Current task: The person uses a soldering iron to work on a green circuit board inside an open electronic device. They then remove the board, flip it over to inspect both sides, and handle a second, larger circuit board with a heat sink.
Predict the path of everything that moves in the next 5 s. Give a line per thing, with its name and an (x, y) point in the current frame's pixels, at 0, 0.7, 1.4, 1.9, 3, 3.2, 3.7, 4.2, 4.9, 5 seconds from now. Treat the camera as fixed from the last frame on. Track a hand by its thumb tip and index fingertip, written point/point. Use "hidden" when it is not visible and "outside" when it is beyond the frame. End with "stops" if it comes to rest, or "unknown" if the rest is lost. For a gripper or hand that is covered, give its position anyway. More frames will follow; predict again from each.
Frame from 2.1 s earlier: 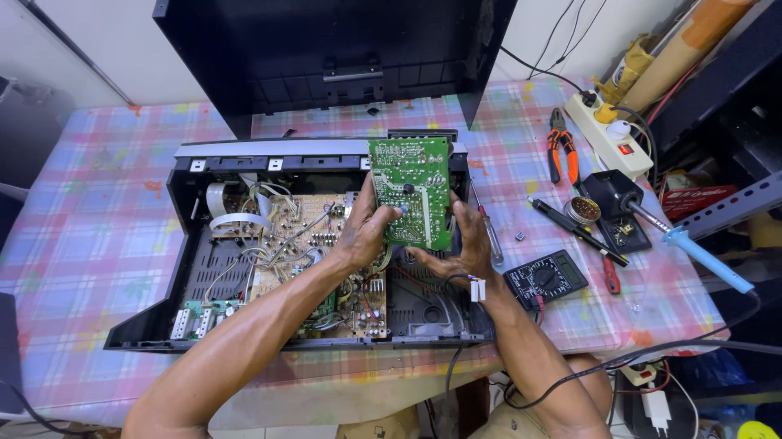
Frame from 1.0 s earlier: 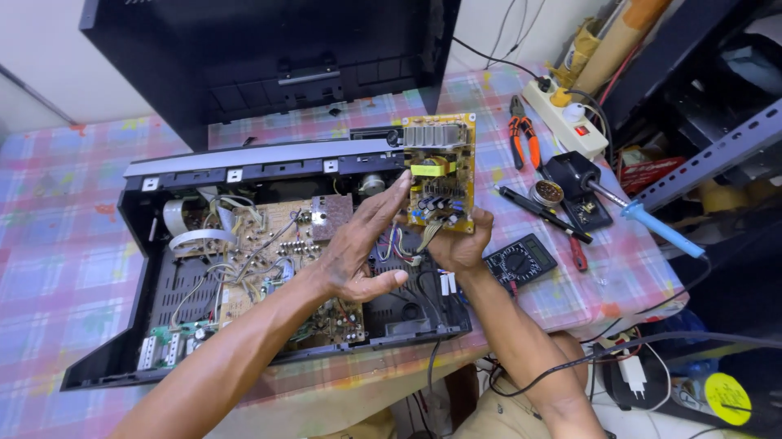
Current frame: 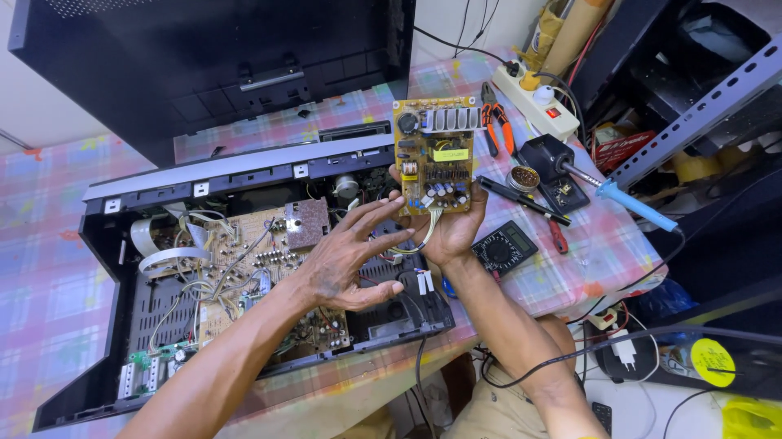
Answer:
green and yellow circuit board with heat sink: (436, 157) (425, 159) (423, 161) (419, 164) (399, 173) (400, 172) (398, 173) (395, 182) (405, 198) (401, 198)
left hand: (402, 286)/(418, 233) (402, 288)/(416, 229) (400, 275)/(411, 230) (401, 274)/(411, 227) (390, 258)/(384, 206) (393, 259)/(387, 207) (388, 252)/(383, 204) (385, 253)/(381, 210) (382, 263)/(378, 217) (383, 261)/(375, 217)
right hand: (483, 181)/(416, 158) (480, 172)/(401, 161) (473, 179)/(412, 166) (464, 181)/(417, 168) (450, 186)/(403, 177) (453, 185)/(405, 175) (447, 187)/(397, 177) (429, 202)/(393, 187) (429, 200)/(419, 197) (432, 198)/(422, 207)

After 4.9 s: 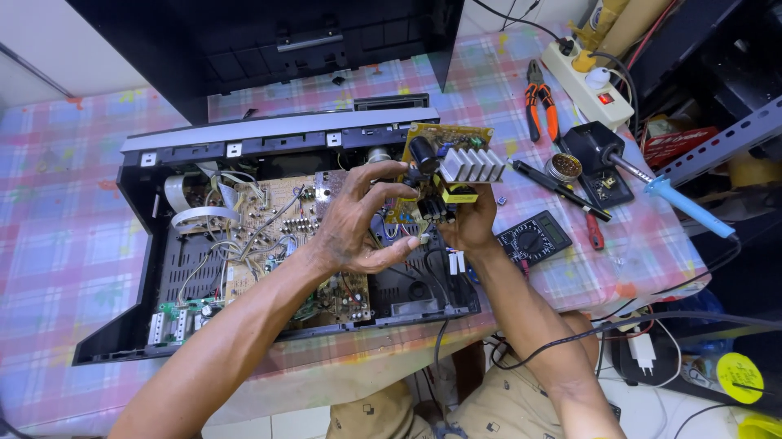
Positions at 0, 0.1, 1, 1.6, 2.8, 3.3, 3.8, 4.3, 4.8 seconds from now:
green and yellow circuit board with heat sink: (442, 177) (438, 177) (439, 180) (438, 178) (442, 176) (450, 163) (453, 153) stops
left hand: (416, 242)/(416, 194) (416, 240)/(412, 194) (416, 240)/(415, 196) (413, 240)/(415, 198) (416, 244)/(417, 182) (423, 230)/(417, 159) (419, 220)/(427, 165) (429, 240)/(439, 184) (433, 245)/(446, 193)
right hand: (464, 182)/(454, 178) (467, 181)/(455, 188) (454, 187)/(447, 196) (455, 196)/(445, 196) (459, 197)/(443, 184) (484, 168)/(457, 155) (479, 178)/(454, 153) (436, 213)/(442, 164) (475, 187)/(449, 168)

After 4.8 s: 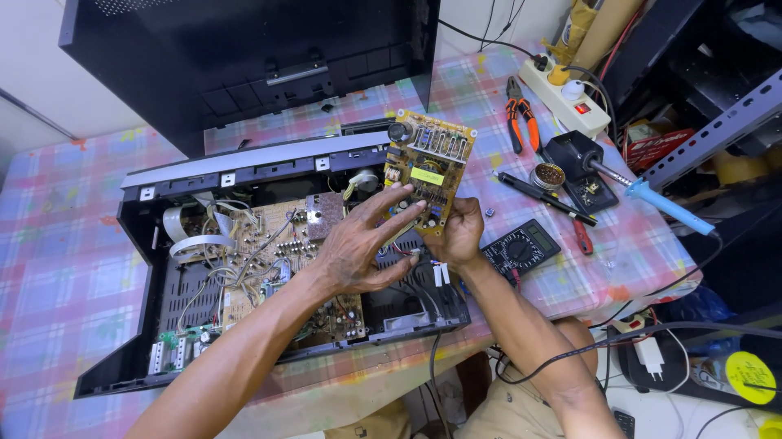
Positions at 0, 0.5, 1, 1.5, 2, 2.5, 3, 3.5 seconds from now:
green and yellow circuit board with heat sink: (426, 171) (416, 179) (399, 201) (379, 181) (374, 184) (373, 189) stops
left hand: (416, 257)/(424, 207) (416, 261)/(390, 176) (412, 258)/(390, 182) (361, 211)/(365, 179) (350, 220)/(355, 204) (350, 217)/(358, 204) (352, 221)/(354, 221) (355, 208)/(364, 196)
right hand: (455, 199)/(429, 182) (427, 214)/(410, 196) (395, 263)/(423, 194) (376, 254)/(424, 196) (371, 257)/(437, 179) (375, 259)/(431, 188) (374, 263)/(428, 197) (375, 263)/(423, 201)

